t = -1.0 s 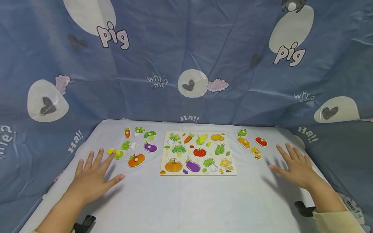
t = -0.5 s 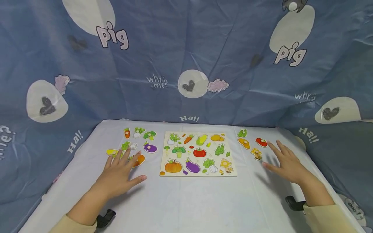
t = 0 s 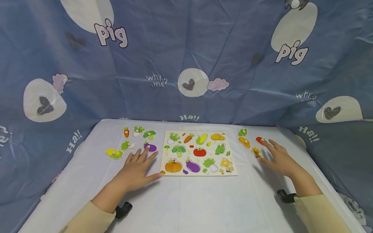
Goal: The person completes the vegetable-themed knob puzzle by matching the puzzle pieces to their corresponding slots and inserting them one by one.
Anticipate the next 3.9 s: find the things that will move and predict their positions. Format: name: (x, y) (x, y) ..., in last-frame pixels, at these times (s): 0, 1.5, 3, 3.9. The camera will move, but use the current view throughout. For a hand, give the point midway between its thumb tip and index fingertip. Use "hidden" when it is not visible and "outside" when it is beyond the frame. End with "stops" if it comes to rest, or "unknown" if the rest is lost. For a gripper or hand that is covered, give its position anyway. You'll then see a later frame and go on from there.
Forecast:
yellow mushroom puzzle piece: (256, 152) (256, 152) (249, 155) (230, 162)
right hand: (256, 150) (251, 153) (244, 155) (226, 160)

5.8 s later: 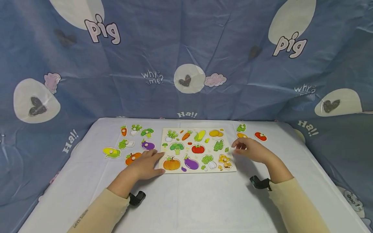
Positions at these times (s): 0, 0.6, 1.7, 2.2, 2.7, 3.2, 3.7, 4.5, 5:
orange-yellow potato puzzle piece: (242, 136) (242, 136) (243, 138) (243, 137) (242, 136) (237, 131) (223, 130) (215, 134) (215, 134)
right hand: (230, 150) (240, 137) (239, 137) (239, 138) (238, 136) (233, 131) (220, 129) (211, 133) (212, 134)

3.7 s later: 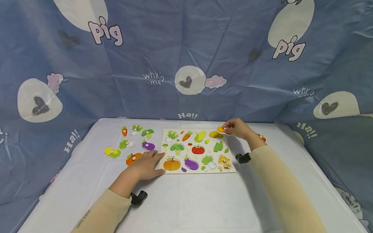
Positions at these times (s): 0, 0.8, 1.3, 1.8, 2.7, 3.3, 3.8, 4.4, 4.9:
orange-yellow potato puzzle piece: (223, 131) (215, 135) stops
right hand: (220, 130) (211, 133) (212, 135) (212, 135) (228, 124) (236, 126) (237, 129) (237, 131) (232, 128)

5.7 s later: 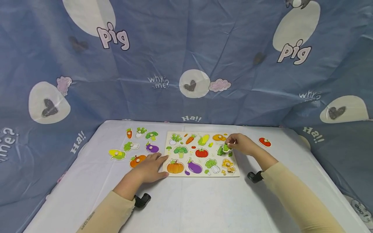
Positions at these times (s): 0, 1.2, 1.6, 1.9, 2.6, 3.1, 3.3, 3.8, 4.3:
right hand: (223, 145) (217, 150) (218, 149) (224, 144) (244, 137) (255, 137) (258, 137) (260, 139) (260, 141)

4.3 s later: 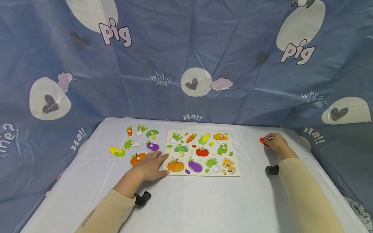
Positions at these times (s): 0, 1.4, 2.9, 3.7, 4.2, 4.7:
red tomato puzzle piece: (265, 141) (245, 138) (205, 149) (202, 152) stops
right hand: (261, 141) (240, 138) (201, 148) (196, 151) (198, 149) (210, 142)

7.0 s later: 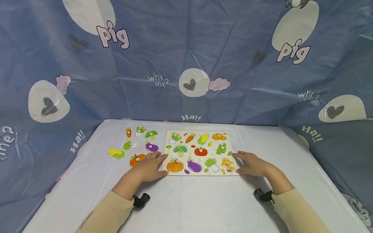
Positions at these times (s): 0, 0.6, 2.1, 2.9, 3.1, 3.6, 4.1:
purple eggplant puzzle piece: (152, 147) (152, 147) (152, 148) (152, 148) (155, 148) (168, 150) (182, 159)
left hand: (163, 164) (159, 157) (148, 147) (148, 147) (150, 148) (163, 150) (177, 158)

